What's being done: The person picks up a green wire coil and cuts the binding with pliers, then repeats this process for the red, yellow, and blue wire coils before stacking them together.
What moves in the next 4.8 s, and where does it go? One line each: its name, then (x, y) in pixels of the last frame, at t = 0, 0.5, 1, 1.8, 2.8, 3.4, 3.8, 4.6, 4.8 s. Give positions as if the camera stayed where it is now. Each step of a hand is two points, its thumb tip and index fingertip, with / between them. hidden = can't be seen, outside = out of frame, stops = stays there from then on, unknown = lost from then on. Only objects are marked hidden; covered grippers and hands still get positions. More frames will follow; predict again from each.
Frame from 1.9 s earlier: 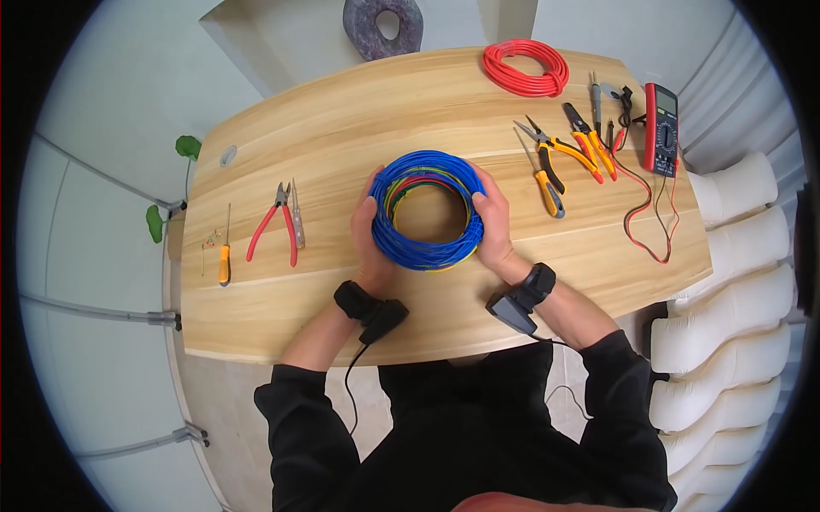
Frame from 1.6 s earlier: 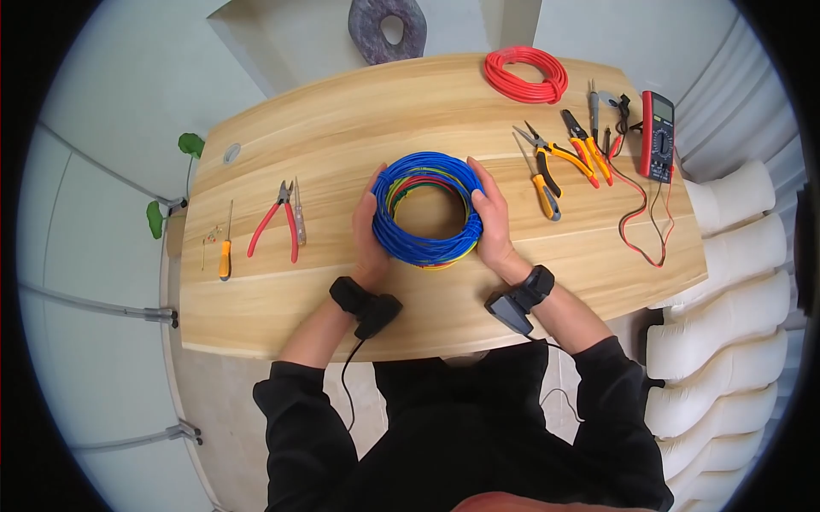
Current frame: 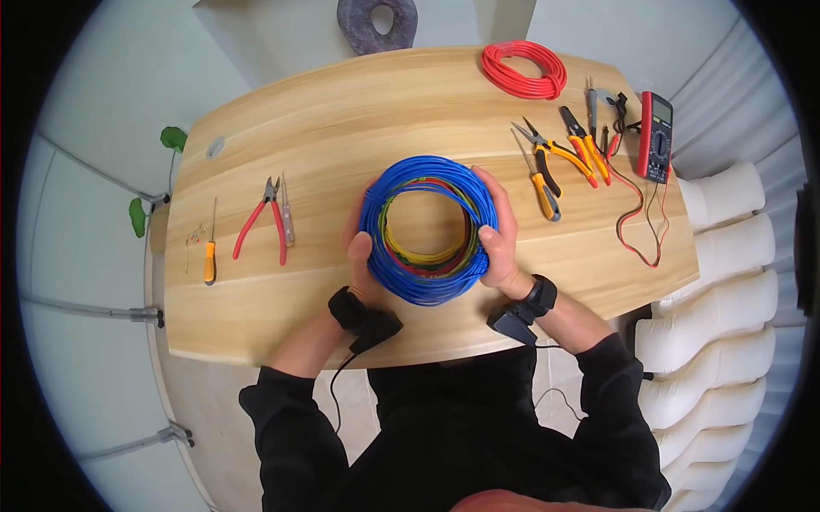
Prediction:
blue wire coil: (428, 230) (425, 216) (426, 211) (424, 210) (424, 201) (436, 207) (440, 211) (435, 228) (433, 230)
yellow-green striped wire coil: (428, 227) (427, 215) (427, 213) (425, 215) (423, 205) (437, 204) (441, 208) (437, 214) (434, 217)
thin red wire coil: (427, 228) (426, 217) (428, 220) (426, 220) (424, 208) (436, 199) stops
dark green wire coil: (427, 227) (426, 218) (428, 223) (426, 224) (423, 211) (425, 182) (422, 181) (427, 186) (424, 188)
yellow wire coil: (425, 224) (428, 219) (430, 228) (428, 228) (422, 212) (426, 173) stops
left hand: (360, 232)/(385, 178) (361, 207)/(381, 171) (335, 181)/(363, 167) (383, 199)/(391, 208) (391, 207)/(394, 195) (409, 229)/(368, 164) (409, 230)/(363, 161) (407, 239)/(367, 154) (406, 240)/(372, 156)
right hand: (485, 226)/(478, 167) (474, 205)/(469, 164) (489, 170)/(480, 157) (464, 199)/(474, 204) (460, 192)/(472, 185) (464, 198)/(473, 159) (466, 200)/(474, 154) (463, 223)/(481, 148) (459, 225)/(477, 148)

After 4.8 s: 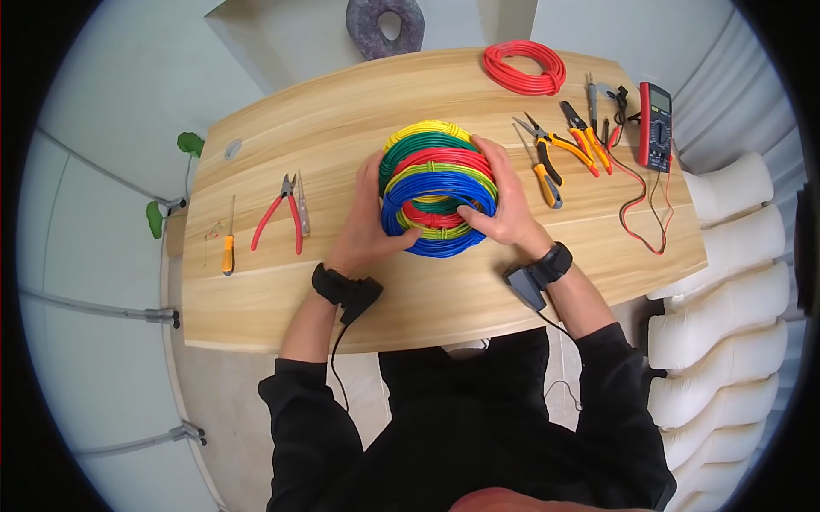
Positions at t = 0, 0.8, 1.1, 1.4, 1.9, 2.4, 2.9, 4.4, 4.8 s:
blue wire coil: (438, 214) (434, 223) (434, 222) (434, 220) (433, 220) (434, 220) (424, 219) stops
dark green wire coil: (429, 175) (423, 182) (425, 180) (426, 177) (423, 176) (418, 179) (401, 177) stops
yellow wire coil: (429, 163) (427, 170) (429, 168) (429, 166) (429, 165) (427, 166) (403, 181) stops
left hand: (414, 226)/(381, 147) (407, 216)/(378, 150) (408, 217)/(389, 150) (409, 214)/(389, 148) (407, 211)/(385, 147) (404, 213)/(380, 151) (395, 202)/(364, 168) (400, 193)/(379, 173) (400, 193)/(382, 172)
right hand: (463, 209)/(476, 137) (467, 207)/(470, 151) (465, 204)/(472, 146) (462, 203)/(471, 143) (459, 202)/(469, 143) (457, 205)/(467, 142) (468, 195)/(479, 134) outside outside

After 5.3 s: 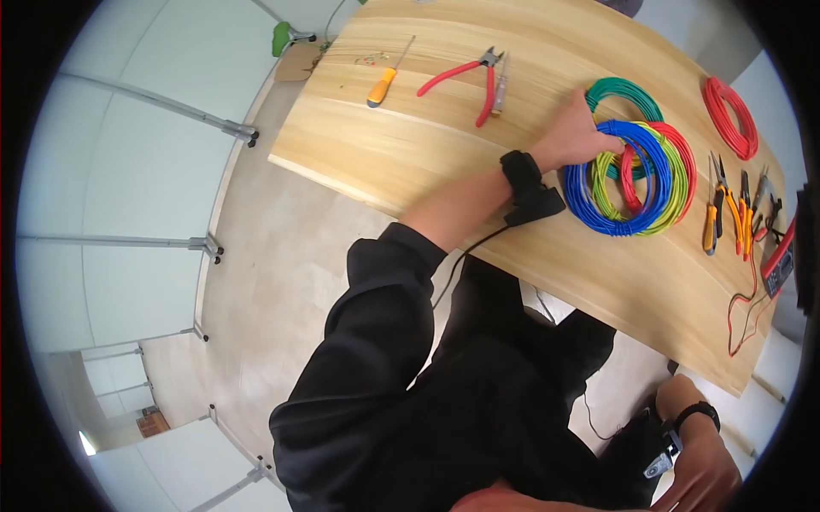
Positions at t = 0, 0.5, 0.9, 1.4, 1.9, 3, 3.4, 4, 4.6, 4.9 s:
blue wire coil: (616, 178) (617, 178) (617, 178) (613, 178) (623, 183) (658, 198) (661, 192) (641, 174) (651, 173) (649, 175)
yellow-green striped wire coil: (639, 178) (640, 179) (641, 178) (638, 179) (643, 181) (655, 195) (657, 191) (639, 176) (647, 175) (648, 176)
thin red wire coil: (657, 173) (657, 173) (657, 173) (657, 173) (663, 176) (644, 162) (642, 170) (636, 164) (642, 171) (641, 172)
dark green wire coil: (623, 127) (624, 126) (624, 127) (634, 131) (643, 135) (649, 137) (647, 144) stops
yellow wire coil: (627, 133) (627, 133) (627, 133) (627, 133) (627, 133) (644, 138) (653, 139) stops
left hand: (619, 149)/(586, 94) (620, 147)/(592, 91) (622, 148)/(597, 89) (623, 148)/(599, 97) (627, 149)/(603, 104) (618, 118)/(595, 95) (625, 146)/(615, 126) (637, 143)/(624, 134) (645, 166)/(638, 126) (644, 166)/(637, 128)

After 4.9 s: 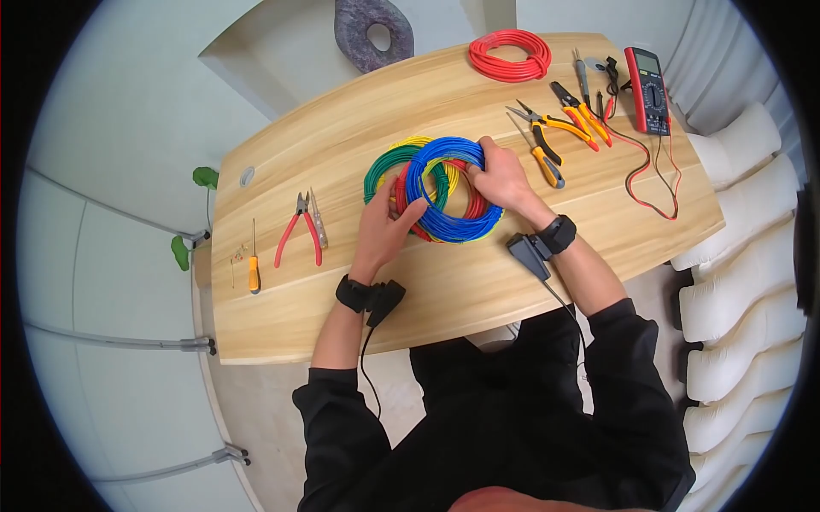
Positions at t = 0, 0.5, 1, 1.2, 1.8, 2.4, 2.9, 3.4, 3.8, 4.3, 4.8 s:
blue wire coil: (454, 189) (453, 189) (436, 201) (429, 204) (437, 213) (464, 160) (492, 139) (485, 141) (475, 144) (469, 139) (458, 119)
yellow-green striped wire coil: (454, 192) (453, 192) (440, 213) (439, 219) (439, 228) (434, 227) (432, 226) (409, 204) (375, 193) (390, 203) (411, 215)
thin red wire coil: (441, 197) (440, 197) (432, 201) (429, 205) (425, 204) (422, 205) (423, 205) (411, 205) (384, 198) (397, 207) (412, 216)
left hand: (423, 201)/(406, 174) (422, 201)/(403, 174) (414, 209)/(398, 181) (405, 208)/(400, 188) (403, 189)/(399, 183) (397, 190)/(390, 184) (410, 202)/(393, 186) (381, 186)/(380, 188) (342, 184)/(346, 186) (364, 187)/(366, 187) (383, 194)/(381, 188)
right hand: (471, 166)/(480, 154) (467, 163)/(480, 155) (448, 171)/(452, 154) (450, 165)/(451, 152) (451, 193)/(467, 169) (486, 135)/(493, 140) (515, 119)/(515, 124) (502, 136)/(519, 131) (487, 147)/(508, 127) (478, 169)/(490, 158) (467, 147)/(478, 140)

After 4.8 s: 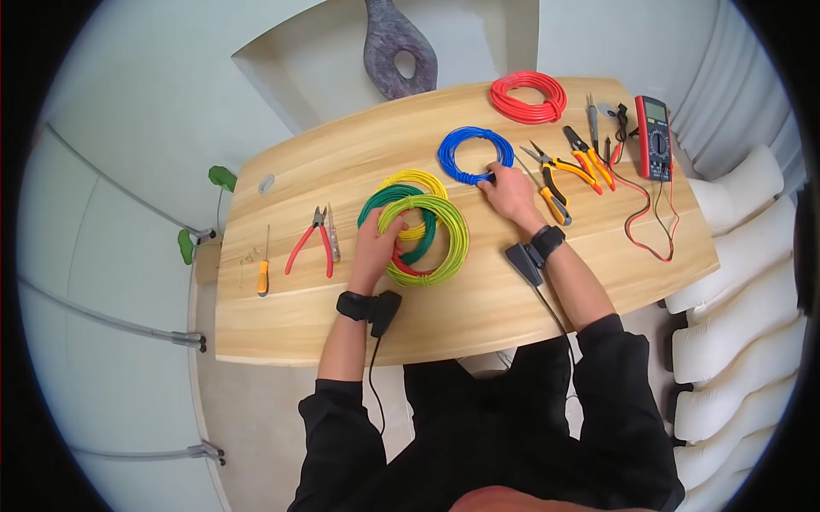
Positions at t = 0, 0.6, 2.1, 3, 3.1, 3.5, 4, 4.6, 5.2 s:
blue wire coil: (475, 155) (466, 134) stops
yellow-green striped wire coil: (423, 239) (428, 245) (424, 243) (427, 248) (426, 249) (422, 248) (422, 247) (424, 248) (428, 217)
left hand: (400, 218)/(398, 211) (407, 220)/(402, 213) (407, 222)/(399, 212) (410, 224)/(402, 214) (410, 224)/(402, 214) (409, 224)/(401, 214) (409, 223)/(399, 213) (410, 226)/(399, 217) (416, 220)/(413, 204)
right hand: (480, 182)/(491, 176) (465, 159)/(476, 155) (434, 102)/(422, 92) (392, 125)/(392, 124) (395, 127)/(396, 127) (394, 127)/(396, 127) (396, 127)/(400, 125) (370, 133)/(375, 131) (248, 246)/(255, 244)

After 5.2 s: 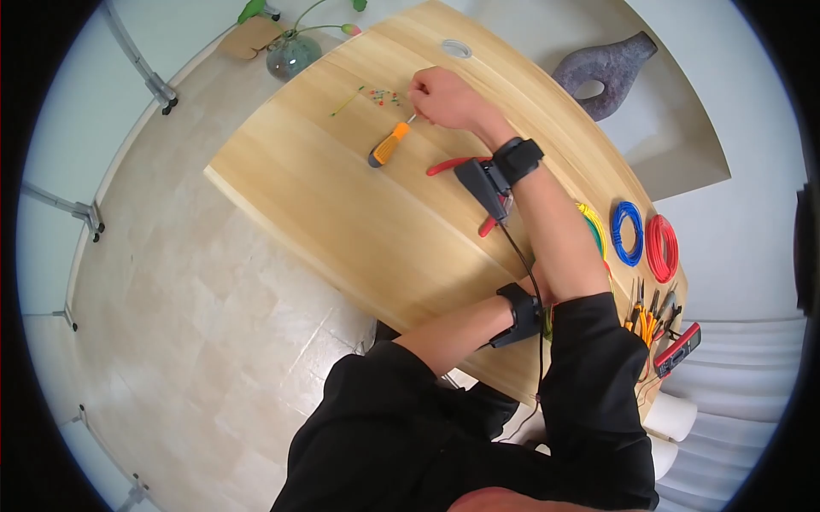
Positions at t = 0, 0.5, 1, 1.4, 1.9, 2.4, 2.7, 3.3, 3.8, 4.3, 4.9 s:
blue wire coil: (627, 233) (627, 233) (627, 233) (627, 233) (627, 233) (627, 233) (627, 233) (638, 233) (639, 230) (642, 233) (650, 240)
yellow-green striped wire coil: (596, 282) (599, 286) (574, 304) (574, 300) (576, 300) (577, 302) (576, 301) (571, 300) stops
right hand: (413, 91)/(420, 99) (411, 87)/(413, 94) (544, 117)/(542, 126) (625, 226)/(619, 228) (628, 255)/(630, 248) (619, 257)/(621, 248) (621, 254)/(619, 248) (624, 263)/(626, 253) (615, 261)/(616, 252) (615, 262)/(615, 255) (626, 262)/(621, 256)

